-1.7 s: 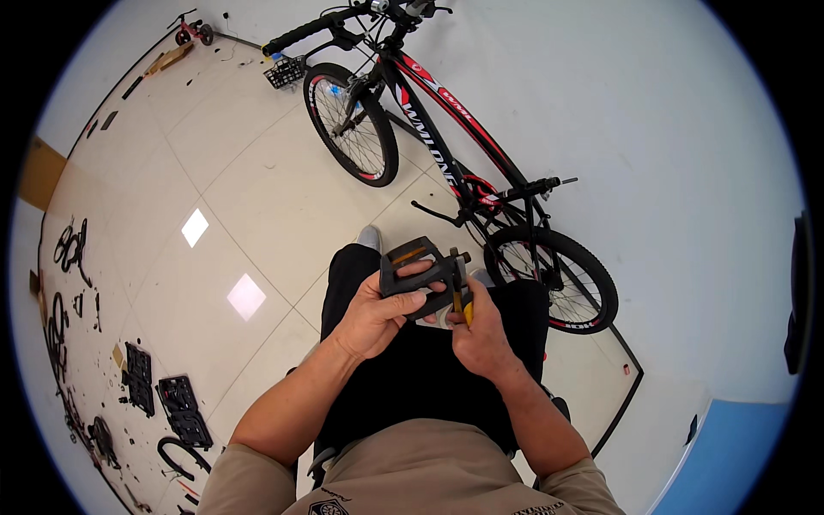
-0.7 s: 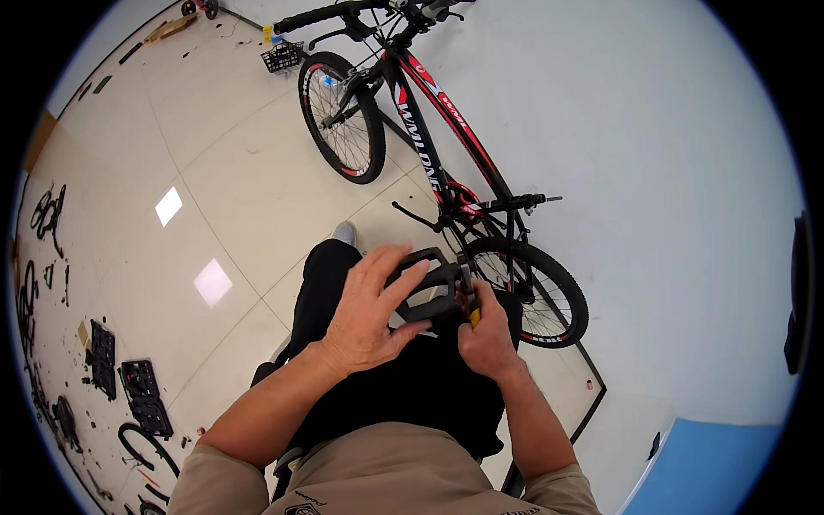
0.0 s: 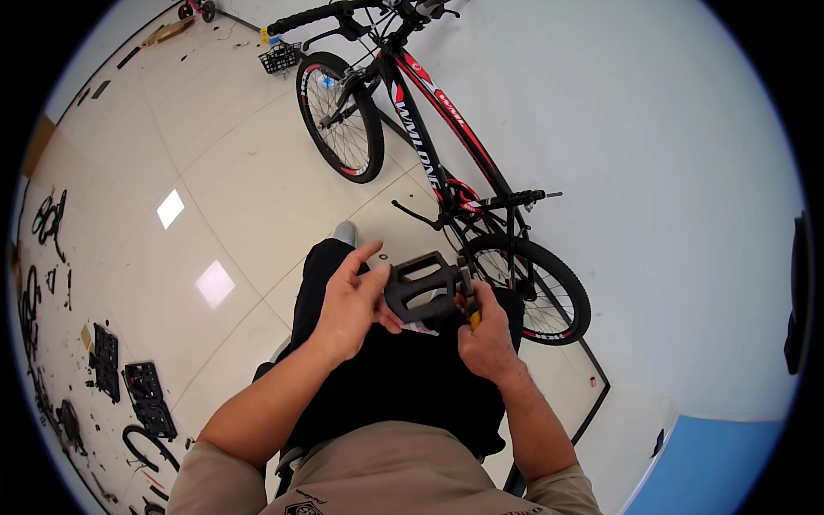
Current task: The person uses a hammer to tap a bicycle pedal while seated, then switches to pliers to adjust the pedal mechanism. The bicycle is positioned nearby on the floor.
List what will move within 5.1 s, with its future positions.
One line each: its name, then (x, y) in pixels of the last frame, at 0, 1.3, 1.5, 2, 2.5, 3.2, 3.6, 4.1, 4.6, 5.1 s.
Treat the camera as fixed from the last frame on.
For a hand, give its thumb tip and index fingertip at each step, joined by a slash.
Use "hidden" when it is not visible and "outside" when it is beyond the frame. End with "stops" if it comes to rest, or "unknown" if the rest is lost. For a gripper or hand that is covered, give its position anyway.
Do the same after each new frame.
black bicycle pedal: (421, 287) (428, 282) (414, 292) (408, 292) (410, 310) (404, 317) (404, 310) (396, 346) (395, 332) (403, 309)
yellow-handled pliers: (469, 296) (467, 298) (458, 303) (457, 306) (455, 310) (455, 312) (458, 309) (451, 330) (464, 311) (474, 310)
left hand: (385, 274)/(384, 251) (422, 320)/(416, 253) (388, 271)/(376, 242) (411, 294)/(408, 264) (405, 280)/(411, 274) (408, 302)/(415, 290) (412, 317)/(406, 295) (379, 309)/(425, 309) (392, 305)/(430, 298) (421, 332)/(429, 289)
right hand: (471, 323)/(462, 287) (462, 324)/(460, 290) (452, 329)/(451, 295) (452, 331)/(450, 296) (454, 332)/(449, 295) (457, 336)/(447, 302) (462, 330)/(453, 297) (457, 340)/(439, 307) (467, 341)/(450, 296) (478, 340)/(463, 302)

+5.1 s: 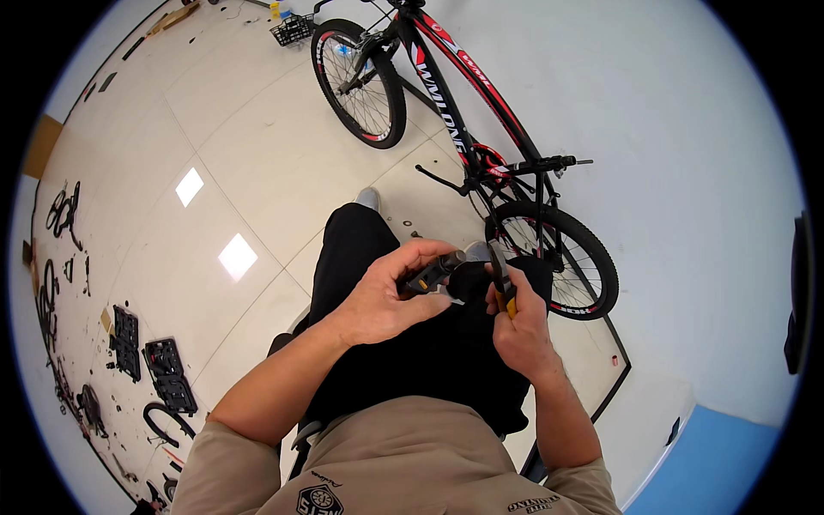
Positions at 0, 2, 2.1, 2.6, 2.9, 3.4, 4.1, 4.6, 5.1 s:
black bicycle pedal: (427, 276) (422, 266) (420, 272) (432, 292) (429, 303) (420, 267) (420, 271) (425, 282) (424, 280)
yellow-handled pliers: (502, 279) (513, 286) (509, 288) (512, 284) (502, 295) (492, 300) (510, 294) (496, 270) (496, 271)
left hand: (446, 300)/(456, 255) (431, 277)/(433, 240) (428, 270)/(430, 242) (430, 277)/(446, 257) (426, 278)/(443, 257) (423, 288)/(432, 241) (422, 298)/(436, 255) (428, 307)/(444, 269) (430, 306)/(445, 269)
right hand: (506, 311)/(491, 270) (497, 320)/(498, 282) (495, 325)/(490, 292) (514, 314)/(503, 273) (511, 315)/(495, 274) (502, 320)/(491, 293) (501, 313)/(496, 296) (469, 288)/(464, 278) (471, 283)/(463, 278)

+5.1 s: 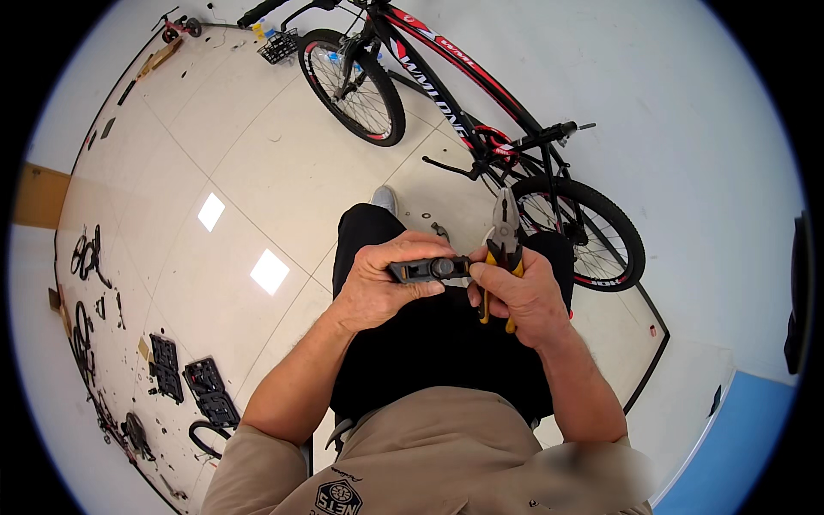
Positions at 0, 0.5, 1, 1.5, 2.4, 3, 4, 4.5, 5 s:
black bicycle pedal: (431, 269) (434, 271) (437, 271) (441, 273) (472, 262) (467, 273) stops
yellow-handled pliers: (503, 251) (506, 254) (507, 256) (507, 260) (535, 254) (537, 257) (540, 257) (537, 259) (531, 260)
left hand: (441, 294)/(450, 255) (445, 296)/(454, 257) (447, 293)/(456, 256) (452, 296)/(464, 257) (448, 286)/(452, 253) (442, 293)/(449, 278) (437, 298)/(444, 279) stops
right hand: (479, 267)/(471, 263) (483, 264)/(476, 266) (482, 265)/(478, 267) (486, 265)/(478, 266) (504, 254)/(504, 251) (499, 265)/(503, 258) (495, 266)/(506, 257) (491, 267)/(504, 261) (486, 271)/(499, 266)

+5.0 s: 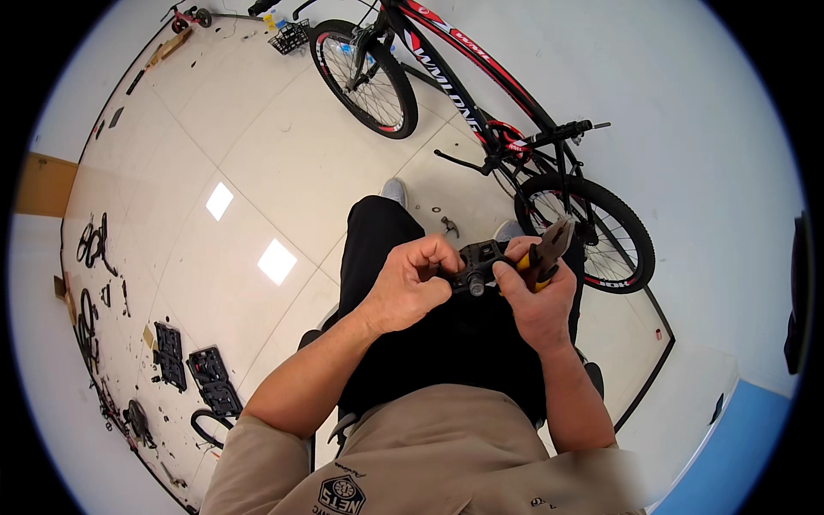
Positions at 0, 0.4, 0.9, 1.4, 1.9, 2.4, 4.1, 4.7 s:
black bicycle pedal: (472, 268) (470, 268) (471, 268) (460, 255) (447, 240) (427, 231) (437, 259) (441, 246)
yellow-handled pliers: (543, 259) (532, 262) (530, 260) (548, 263) (531, 262) (490, 264) (481, 292) (485, 285)
left hand: (441, 290)/(449, 276) (434, 286)/(442, 277) (434, 287)/(446, 278) (435, 259)/(437, 245) (425, 225)/(435, 216) (412, 216)/(421, 219) (437, 257)/(440, 230) (433, 233)/(431, 210)
right hand: (497, 268)/(511, 263) (488, 272)/(503, 262) (487, 271)/(501, 266) (534, 268)/(530, 253) (526, 275)/(522, 261) (500, 298)/(492, 255) (506, 316)/(486, 268) (503, 312)/(491, 269)

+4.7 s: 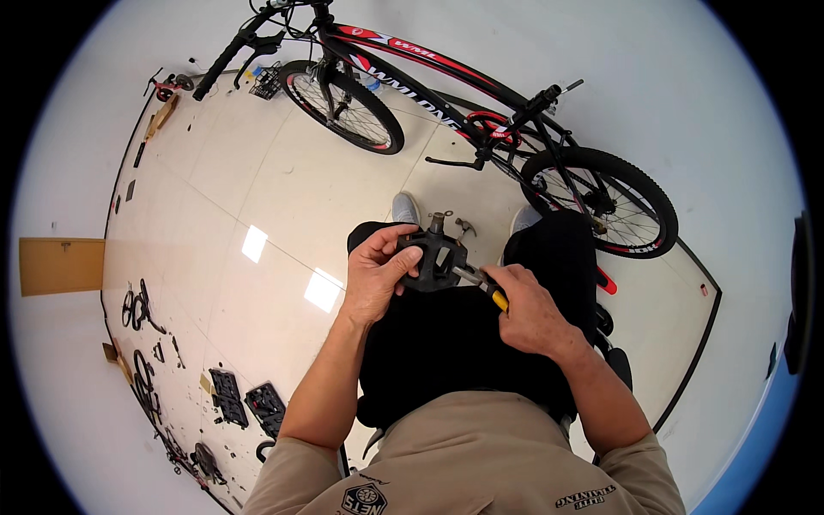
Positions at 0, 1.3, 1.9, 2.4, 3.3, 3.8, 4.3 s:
black bicycle pedal: (430, 260) (426, 247) (442, 266) (447, 270) (419, 250) (382, 238) (362, 249)
yellow-handled pliers: (487, 287) (488, 279) (484, 292) (489, 298) (491, 279) (511, 270) (506, 273)
left hand: (417, 250)/(413, 227) (415, 241)/(424, 247) (446, 274)/(439, 266) (454, 280)/(444, 272) (423, 249)/(420, 250) (352, 232)/(403, 216) (357, 239)/(396, 222)

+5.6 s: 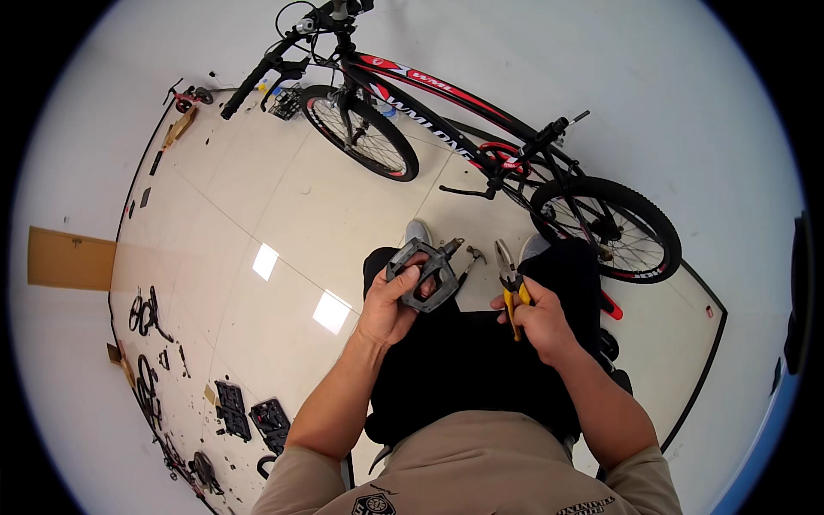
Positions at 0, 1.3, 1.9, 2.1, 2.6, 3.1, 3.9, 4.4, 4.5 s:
black bicycle pedal: (422, 274) (421, 281) (413, 286) (411, 288) (408, 289) (408, 292) (409, 292) (418, 268) (414, 279)
yellow-handled pliers: (512, 285) (503, 294) (498, 302) (495, 307) (495, 308) (491, 312) (491, 327) (506, 308) (505, 307)
left hand: (413, 267)/(426, 258) (431, 293)/(425, 276) (409, 264)/(421, 259) (405, 264)/(421, 264) (411, 272)/(411, 261) (414, 276)/(415, 261) (412, 275)/(413, 252) (374, 249)/(410, 270) (379, 250)/(416, 275)
right hand: (517, 315)/(501, 293) (523, 321)/(501, 287) (524, 325)/(500, 287) (524, 326)/(501, 287) (524, 324)/(504, 289) (521, 327)/(499, 295) (517, 350)/(493, 323) (523, 328)/(511, 292) (527, 326)/(512, 290)

